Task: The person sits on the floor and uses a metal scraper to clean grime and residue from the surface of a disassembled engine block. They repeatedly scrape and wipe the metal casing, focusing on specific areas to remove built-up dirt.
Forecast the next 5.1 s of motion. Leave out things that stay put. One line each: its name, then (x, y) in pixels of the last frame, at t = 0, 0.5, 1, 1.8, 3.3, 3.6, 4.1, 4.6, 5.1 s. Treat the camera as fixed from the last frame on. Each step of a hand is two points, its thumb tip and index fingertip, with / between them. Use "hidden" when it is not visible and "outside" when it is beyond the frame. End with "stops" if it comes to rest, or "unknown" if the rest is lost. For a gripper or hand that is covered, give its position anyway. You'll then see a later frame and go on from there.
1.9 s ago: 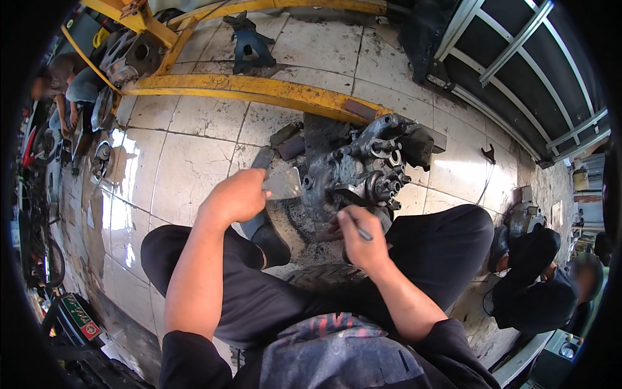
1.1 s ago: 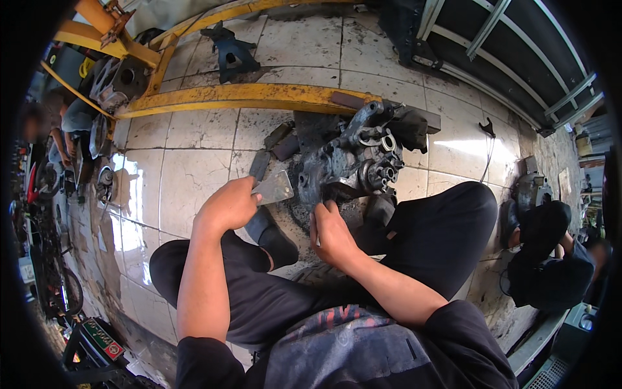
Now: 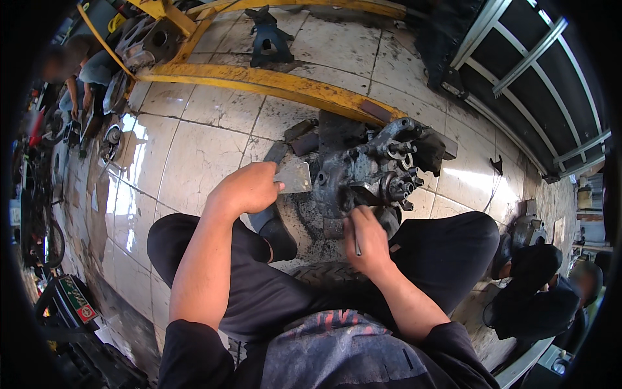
flat metal scraper: (289, 178) (290, 181) (292, 180) (332, 177) (336, 174) (337, 177) (338, 179) (338, 175) (338, 170)
thin metal pick rod: (356, 238) (355, 234) (360, 225) (410, 164) (426, 161) (428, 164) (425, 162) (423, 159) (429, 164)
left hand: (280, 185)/(268, 180) (282, 189)/(268, 186) (284, 189)/(269, 186) (321, 186)/(321, 178) (328, 181)/(339, 165) (332, 186)/(337, 173) (329, 192)/(333, 173) (337, 182)/(334, 170) (333, 175)/(331, 173)
right hand: (346, 223)/(349, 223) (350, 218)/(353, 220) (346, 221)/(347, 222) (395, 157)/(398, 154) (409, 152)/(411, 149) (412, 155)/(414, 151) (409, 153)/(411, 148) (406, 152)/(408, 147) (413, 156)/(415, 151)

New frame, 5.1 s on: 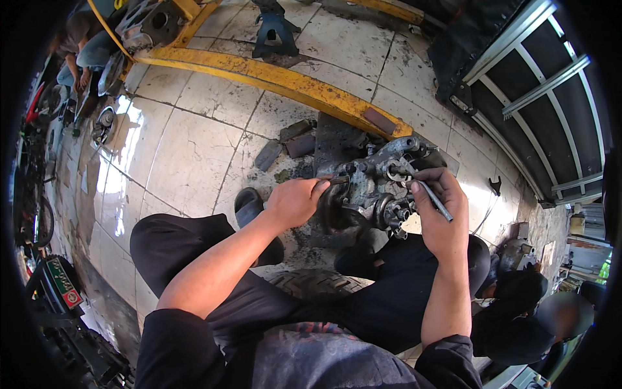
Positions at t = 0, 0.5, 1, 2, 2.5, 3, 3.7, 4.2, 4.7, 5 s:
flat metal scraper: (333, 181) (325, 181) (326, 162) (334, 158) (311, 170) (307, 169) (306, 172) stops
thin metal pick rod: (431, 194) (431, 190) (431, 189) (416, 178) (365, 144) (370, 140) (367, 160) (368, 160) (362, 175) (349, 177)
grimy metal engine block: (373, 186) (367, 188) (366, 183) (366, 186) (354, 188) stops
left hand: (326, 187)/(325, 182) (312, 187)/(322, 179) (318, 172)/(309, 177) (322, 167)/(314, 171) (301, 178)/(291, 180) (297, 178)/(285, 180) (296, 180)/(283, 183) stops
right hand: (415, 184)/(418, 178) (417, 184)/(420, 178) (417, 182)/(421, 177) (397, 173)/(392, 168) (357, 146)/(361, 146) (362, 145)/(364, 144) (358, 171)/(359, 168) (360, 173)/(361, 173) (349, 183)/(353, 180) (340, 180)/(343, 179)

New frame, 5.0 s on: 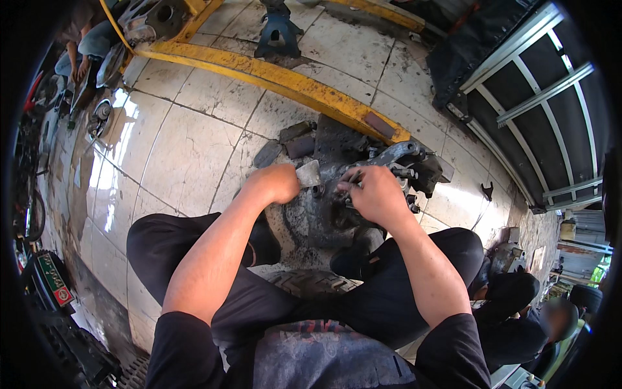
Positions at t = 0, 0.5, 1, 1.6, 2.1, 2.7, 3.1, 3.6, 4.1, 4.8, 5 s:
flat metal scraper: (306, 175) (304, 172) (303, 175) (306, 207) (327, 224) (321, 217) (313, 211) (318, 210) (323, 221) (319, 209) (327, 213)
thin metal pick rod: (353, 178) (340, 191) (353, 238) (407, 228) (412, 221) (409, 219) (411, 216) stops
grimy metal engine block: (357, 190) (357, 190) (357, 190) (366, 193) (370, 190) stops
left hand: (296, 183)/(283, 187) (283, 185)/(283, 184) (281, 189)/(282, 187) (301, 221)/(307, 209) (319, 229)/(328, 218) (317, 222)/(321, 217) (314, 230)/(324, 216) (317, 220)/(329, 210) (315, 226)/(326, 211) (317, 213)/(307, 222) (323, 219)/(318, 221)
right hand: (343, 181)/(346, 180) (333, 200)/(332, 195) (353, 238)/(342, 230) (392, 221)/(388, 214) (405, 217)/(401, 209) (404, 214)/(400, 207) (405, 212)/(402, 205) (401, 211)/(398, 204) (400, 211)/(397, 203) (403, 208)/(399, 200) (403, 207)/(400, 199)

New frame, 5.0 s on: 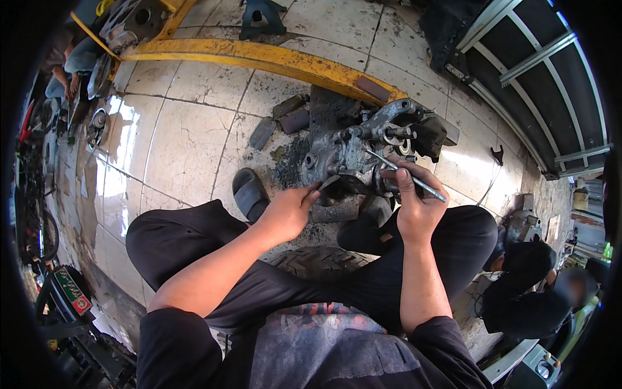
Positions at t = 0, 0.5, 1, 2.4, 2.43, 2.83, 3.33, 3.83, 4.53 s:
flat metal scraper: (323, 185) (322, 186) (320, 182) (327, 180) (327, 182) (278, 157) (281, 149) (290, 139) (310, 180)
left hand: (318, 191)/(315, 194) (313, 193)/(313, 187) (312, 194)/(322, 182) (314, 189)/(316, 186) (312, 190)/(314, 188) (310, 190)/(311, 186) (306, 188)/(310, 184) (316, 180)/(316, 180) (303, 191)/(300, 189)

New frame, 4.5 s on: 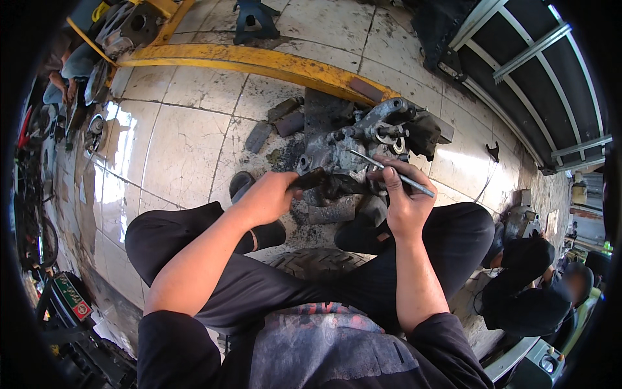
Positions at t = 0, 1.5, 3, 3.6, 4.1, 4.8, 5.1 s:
flat metal scraper: (305, 181) (309, 189) (314, 185) (316, 206) (313, 185) (316, 180) (315, 176)
grimy metal engine block: (355, 151) (355, 153) (359, 152) (358, 152) (368, 145) stops
left hand: (298, 192)/(296, 190) (303, 206)/(296, 202) (295, 191)/(293, 187) (299, 209)/(296, 203) (299, 196)/(294, 189) (302, 186)/(294, 179) (306, 186)/(293, 179)

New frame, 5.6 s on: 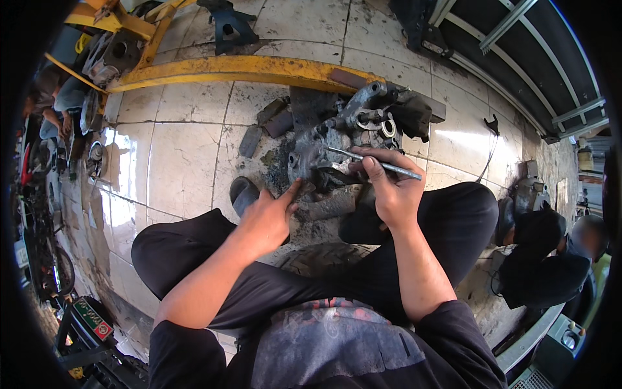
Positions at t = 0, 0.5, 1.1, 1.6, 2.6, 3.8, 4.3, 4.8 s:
flat metal scraper: (296, 189) (301, 196) (300, 196) (301, 191) (296, 182) (302, 190) (308, 196) (306, 188)
grimy metal engine block: (344, 137) (339, 138) (339, 139) (338, 140) (334, 145) stops
left hand: (291, 209)/(297, 182) (306, 219)/(312, 193) (300, 222)/(305, 191) (302, 214)/(307, 184) (305, 191)/(295, 172) (300, 184)/(296, 186) (310, 199)/(299, 187) (308, 194)/(296, 180)

